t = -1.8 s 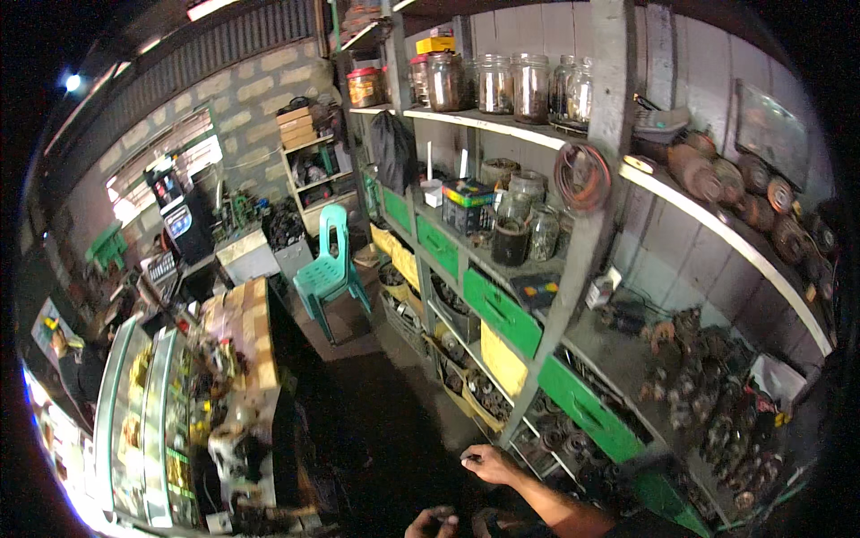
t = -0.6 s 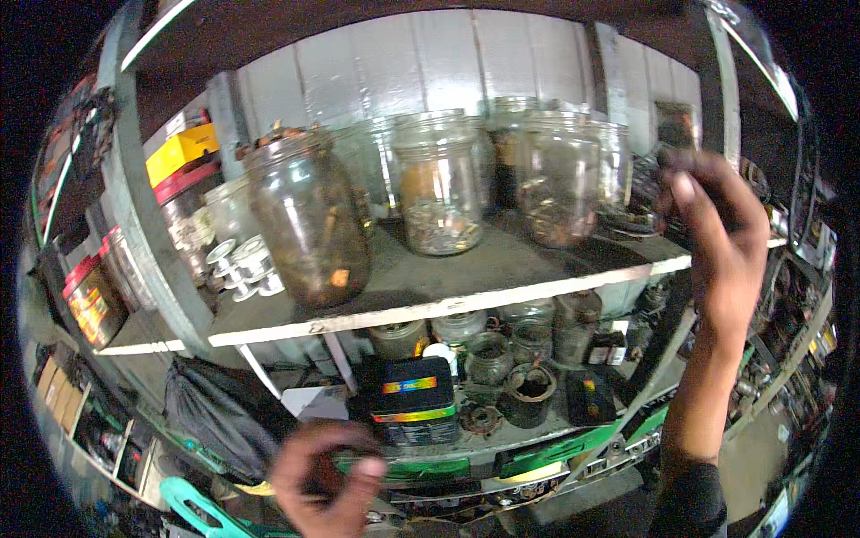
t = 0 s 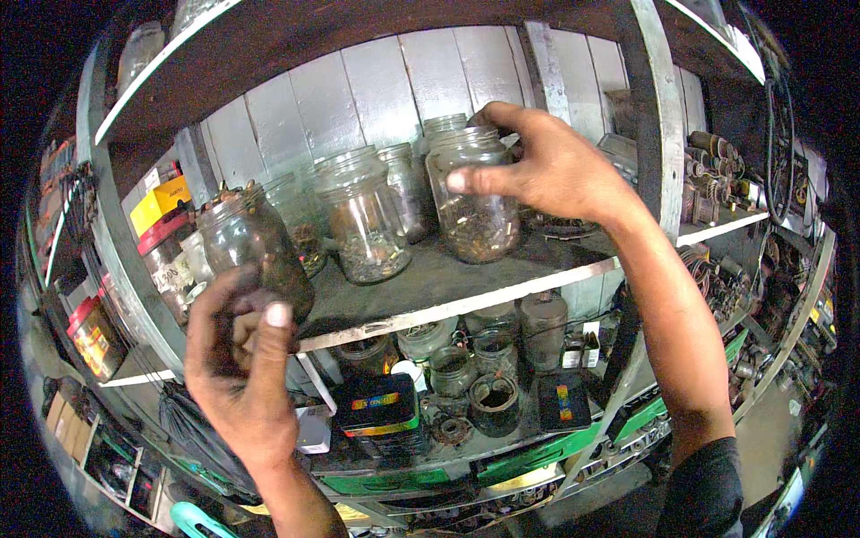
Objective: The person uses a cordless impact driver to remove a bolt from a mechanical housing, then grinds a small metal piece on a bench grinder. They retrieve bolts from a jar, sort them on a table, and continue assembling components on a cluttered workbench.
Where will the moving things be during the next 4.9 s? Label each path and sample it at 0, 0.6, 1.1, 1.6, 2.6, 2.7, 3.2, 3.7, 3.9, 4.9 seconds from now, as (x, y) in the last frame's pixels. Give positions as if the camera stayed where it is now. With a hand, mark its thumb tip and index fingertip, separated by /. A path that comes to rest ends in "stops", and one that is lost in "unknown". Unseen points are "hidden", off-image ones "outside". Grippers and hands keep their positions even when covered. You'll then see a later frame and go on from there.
clear glass jar: (474, 196) (466, 210) (565, 381) (600, 482) (780, 437) (789, 436) hidden hidden hidden hidden
left hand: (275, 304)/(239, 272) (374, 313)/(346, 276) (447, 394)/(549, 375) (573, 422)/(613, 427) (794, 400)/(800, 419) (803, 401)/(807, 420) unknown
right hand: (459, 180)/(484, 126) (488, 196)/(481, 151) (594, 436)/(586, 353) (617, 508)/(644, 441) (807, 441)/(812, 434) unknown

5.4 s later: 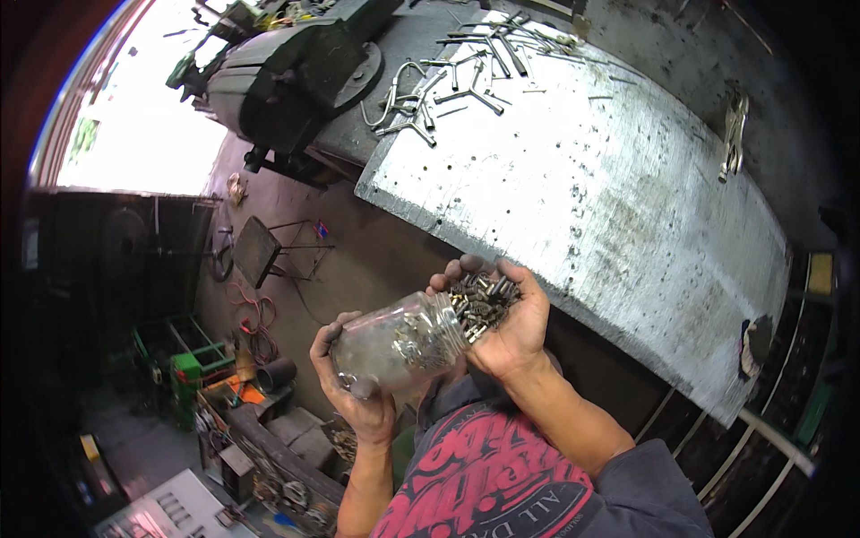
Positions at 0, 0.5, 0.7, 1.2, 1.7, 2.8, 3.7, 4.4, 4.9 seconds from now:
clear glass jar: (398, 344) (388, 269) (396, 249) (447, 195) (460, 190) (459, 206) (460, 214) (484, 181) (489, 177)
handful of small metal pins: (481, 303) (467, 225) (473, 208) (519, 189) (530, 186) (537, 190) (545, 182) (546, 190) (552, 189)
left hand: (364, 387)/(336, 319) (359, 283)/(355, 244) (367, 256)/(363, 225) (461, 219)/(400, 170) (477, 224)/(415, 164) (435, 192)/(426, 185) (424, 198)/(428, 185) (479, 171)/(440, 152) (490, 152)/(446, 135)
right hand: (508, 260)/(467, 260) (505, 192)/(472, 188) (511, 176)/(480, 168) (538, 172)/(516, 163) (554, 171)/(536, 159) (576, 171)/(555, 154) (581, 163)/(565, 149) (570, 180)/(557, 168) (576, 183)/(568, 171)

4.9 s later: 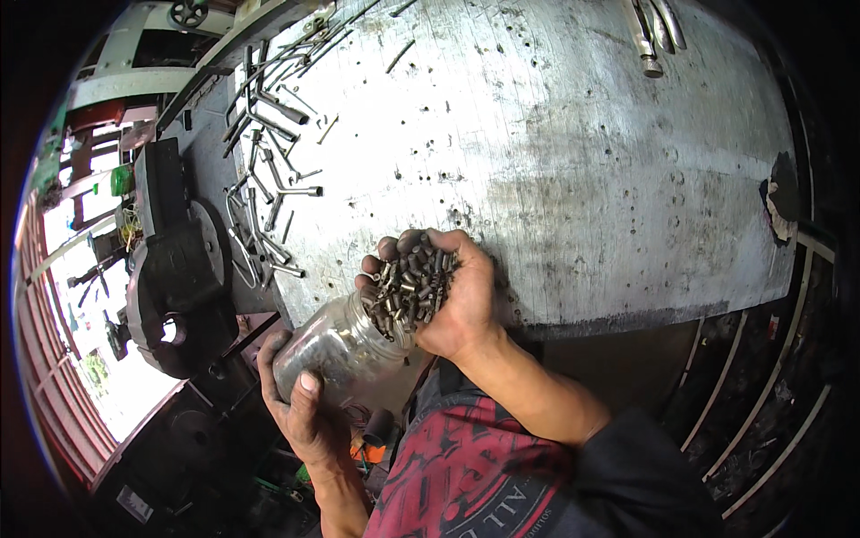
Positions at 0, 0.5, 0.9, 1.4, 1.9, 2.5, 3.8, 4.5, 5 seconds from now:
clear glass jar: (339, 352) (348, 351) (345, 346) (346, 336) (340, 328) (349, 263) (377, 286) (370, 286) (372, 281)
handful of small metal pins: (410, 284) (420, 280) (426, 269) (428, 261) (429, 254) (440, 204) (396, 295) (370, 305) hidden
left hand: (306, 377)/(282, 331) (304, 381)/(295, 331) (334, 376)/(283, 336) (314, 363)/(273, 314) (304, 359)/(266, 312) (301, 287)/(300, 255) (335, 279)/(361, 237) (330, 279)/(356, 240) (325, 272)/(354, 235)
right hand: (438, 232)/(412, 243) (450, 229)/(422, 240) (455, 221)/(429, 230) (454, 215)/(431, 222) (455, 210)/(432, 219) (468, 167)/(445, 165) (418, 248)/(399, 250) (378, 257)/(352, 250) (269, 333)/(255, 266)

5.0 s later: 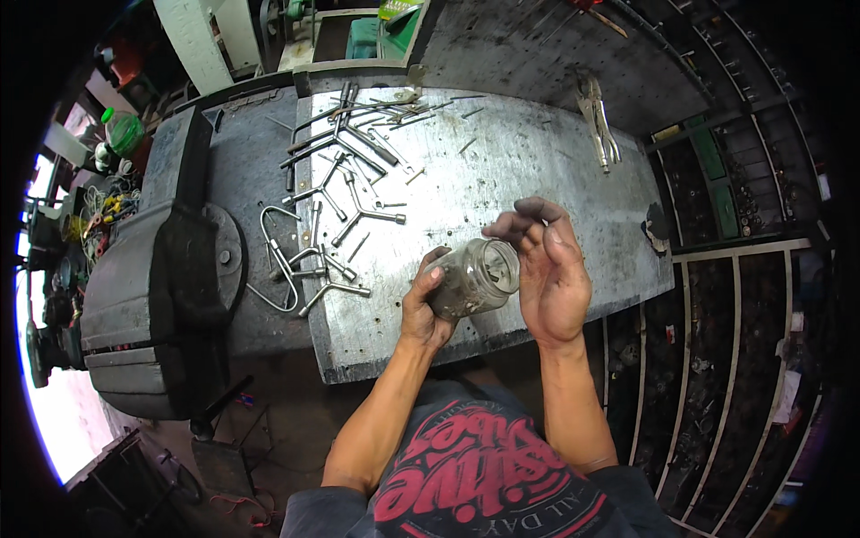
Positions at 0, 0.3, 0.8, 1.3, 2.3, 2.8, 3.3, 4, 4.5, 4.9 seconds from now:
clear glass jar: (473, 278) (408, 272) (399, 306) (417, 323) (735, 275) (760, 209) (768, 121) (744, 82) (757, 104) hidden
left hand: (437, 271)/(446, 251) (368, 271)/(387, 254) (357, 301)/(365, 281) (362, 323)/(389, 300) (699, 262)/(697, 268) (724, 198)/(722, 195) (738, 89)/(732, 81) (735, 75)/(723, 53) (704, 139)/(701, 144) (710, 251)/(704, 251)
right hand: (552, 229)/(521, 203) (519, 246)/(512, 237) (462, 276)/(459, 265) (454, 244)/(455, 241) (657, 328)/(654, 328) (678, 316)/(678, 316) (717, 202)/(717, 201) (724, 169)/(724, 168) (714, 230)/(713, 230) (695, 287)/(693, 286)

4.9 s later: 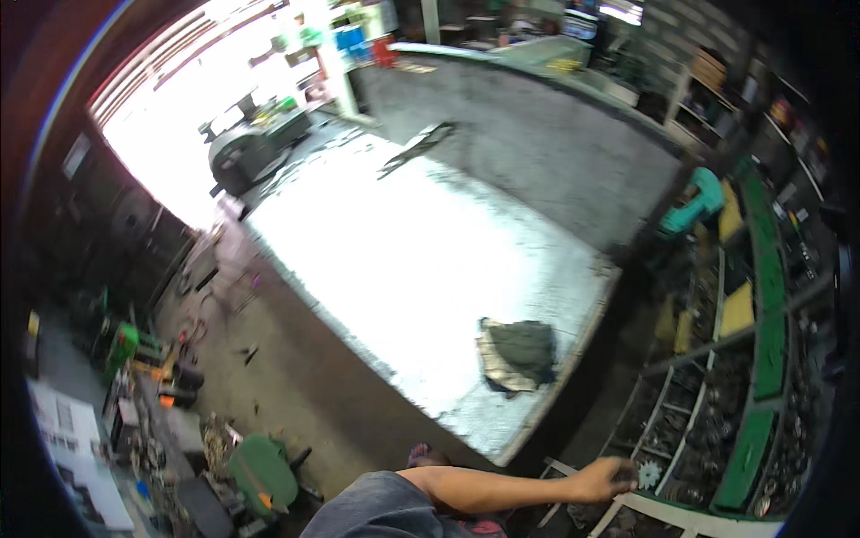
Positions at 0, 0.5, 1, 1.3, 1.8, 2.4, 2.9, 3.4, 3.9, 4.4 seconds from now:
starter drive gear: hidden hidden hidden hidden (245, 130) (245, 130) (249, 134) (206, 128) (198, 135) (197, 135)
left hand: (634, 482)/(628, 480) (294, 346)/(303, 350) (190, 262)/(195, 259) (187, 232)/(192, 230) (198, 174)/(202, 176) (233, 127)/(240, 121) (245, 139)/(252, 133) (206, 133)/(212, 124) (198, 139)/(203, 130) (197, 140)/(203, 130)
right hand: (571, 528)/(569, 525) (295, 357)/(296, 352) (185, 258)/(186, 254) (185, 229)/(184, 224) (201, 182)/(203, 179) (201, 168)/(204, 166) (197, 158)/(200, 158) (197, 124)/(199, 118) (192, 131)/(195, 124) (193, 131)/(197, 124)

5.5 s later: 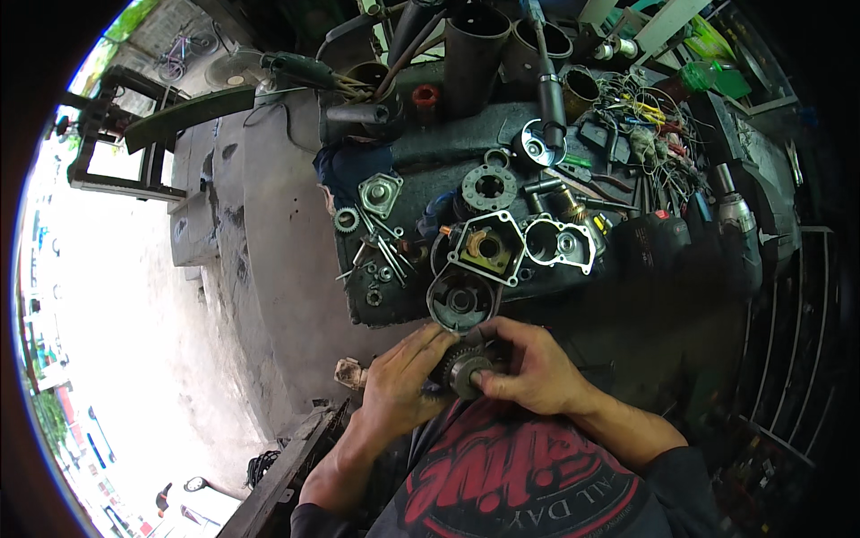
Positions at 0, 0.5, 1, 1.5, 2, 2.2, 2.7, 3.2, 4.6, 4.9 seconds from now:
starter drive gear: (469, 371) (455, 370) (443, 372) (405, 385) (353, 383) (357, 380) (358, 355) (377, 200) (481, 146) (481, 146)
left hand: (453, 383)/(452, 335) (462, 380)/(445, 333) (443, 403)/(427, 344) (397, 417)/(393, 357) (380, 402)/(361, 372) (382, 399)/(363, 367) (381, 373)/(360, 340) (399, 220)/(378, 213) (505, 296)/(437, 224) (498, 292)/(432, 224)
right hand: (475, 385)/(465, 342) (489, 384)/(464, 338) (456, 338)/(445, 342) (447, 365)/(431, 365) (373, 315)/(371, 308) (369, 285)/(364, 281) (372, 278)/(359, 266) (519, 378)/(510, 365) (594, 325)/(588, 308) (597, 311)/(591, 296)

